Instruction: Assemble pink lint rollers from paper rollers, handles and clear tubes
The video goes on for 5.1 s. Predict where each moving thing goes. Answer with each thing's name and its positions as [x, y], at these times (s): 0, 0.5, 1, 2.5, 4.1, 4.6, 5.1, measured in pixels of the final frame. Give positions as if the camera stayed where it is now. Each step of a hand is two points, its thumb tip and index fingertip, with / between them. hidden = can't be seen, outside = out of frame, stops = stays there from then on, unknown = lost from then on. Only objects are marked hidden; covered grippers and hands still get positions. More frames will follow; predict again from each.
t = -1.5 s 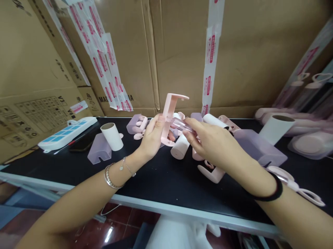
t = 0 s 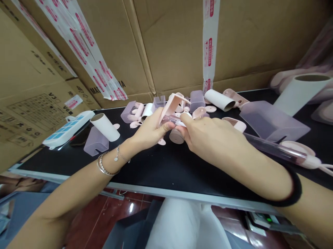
left hand: [177, 122]/[172, 117] [180, 123]/[175, 118] [180, 122]/[175, 121] [180, 122]/[173, 110] [185, 124]/[175, 118] [181, 123]/[172, 117] unknown
right hand: [181, 126]/[187, 123] [186, 128]/[187, 126] [189, 130]/[184, 123] [182, 127]/[184, 120] unknown

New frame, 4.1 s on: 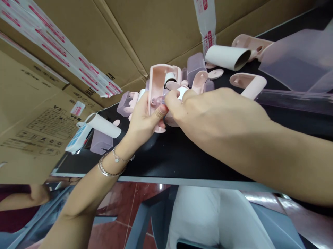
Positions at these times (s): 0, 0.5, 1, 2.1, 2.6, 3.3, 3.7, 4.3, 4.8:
pink U-shaped roller bracket: [156, 90] [154, 90] hidden [150, 73] [159, 55] [189, 42] [191, 76] [187, 75] [187, 78]
clear tube handle with pink heart loop: hidden [157, 100] [162, 99] hidden [174, 87] hidden hidden hidden hidden

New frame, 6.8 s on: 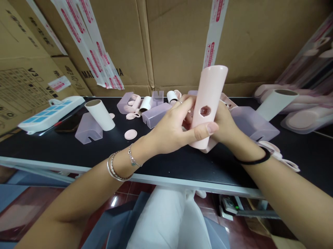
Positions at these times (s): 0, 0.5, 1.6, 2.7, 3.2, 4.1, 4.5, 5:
pink U-shaped roller bracket: [207, 107] [168, 90] [166, 89] [198, 105] [172, 92] [171, 92] [177, 98] [183, 108]
clear tube handle with pink heart loop: hidden [187, 101] [193, 94] hidden [190, 107] [191, 107] [205, 94] [211, 83]
left hand: [225, 130]/[205, 114] [164, 92]/[173, 85] [164, 91]/[171, 86] [192, 105]/[198, 94] [174, 111]/[179, 95] [174, 110]/[177, 93] [186, 110]/[182, 95] [196, 117]/[194, 111]
right hand: [189, 118]/[195, 115] [196, 113]/[198, 95] [201, 105]/[208, 93] unknown

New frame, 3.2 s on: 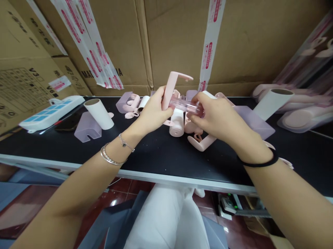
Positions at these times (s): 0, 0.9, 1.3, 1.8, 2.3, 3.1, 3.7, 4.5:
pink U-shaped roller bracket: [170, 91] [168, 92] [174, 97] [179, 107] [195, 106] [187, 93] [183, 97] [182, 104]
clear tube handle with pink heart loop: [187, 107] [188, 106] [202, 94] [207, 83] [220, 69] [182, 55] [186, 62] [187, 70]
left hand: [171, 111]/[176, 94] [172, 110]/[175, 93] [182, 109]/[179, 94] [192, 116]/[190, 110] [190, 111]/[185, 101] [181, 95]/[175, 94] [171, 94]/[170, 90] [175, 103]/[172, 98]
right hand: [192, 114]/[191, 106] [191, 114]/[191, 108] [201, 100]/[213, 88] [202, 89]/[224, 54] [212, 86]/[231, 53] [212, 81]/[210, 84] [205, 90]/[205, 92] [200, 98]/[202, 99]

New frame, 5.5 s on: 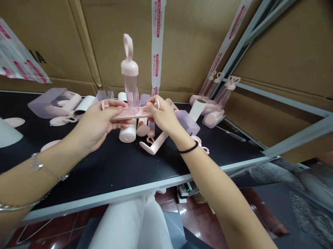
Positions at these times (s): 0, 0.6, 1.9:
left hand: [124, 109]/[123, 106] [131, 113]/[128, 109] [129, 105]/[126, 104]
right hand: [148, 104]/[149, 107] [147, 104]/[148, 108] [144, 91]/[146, 107]

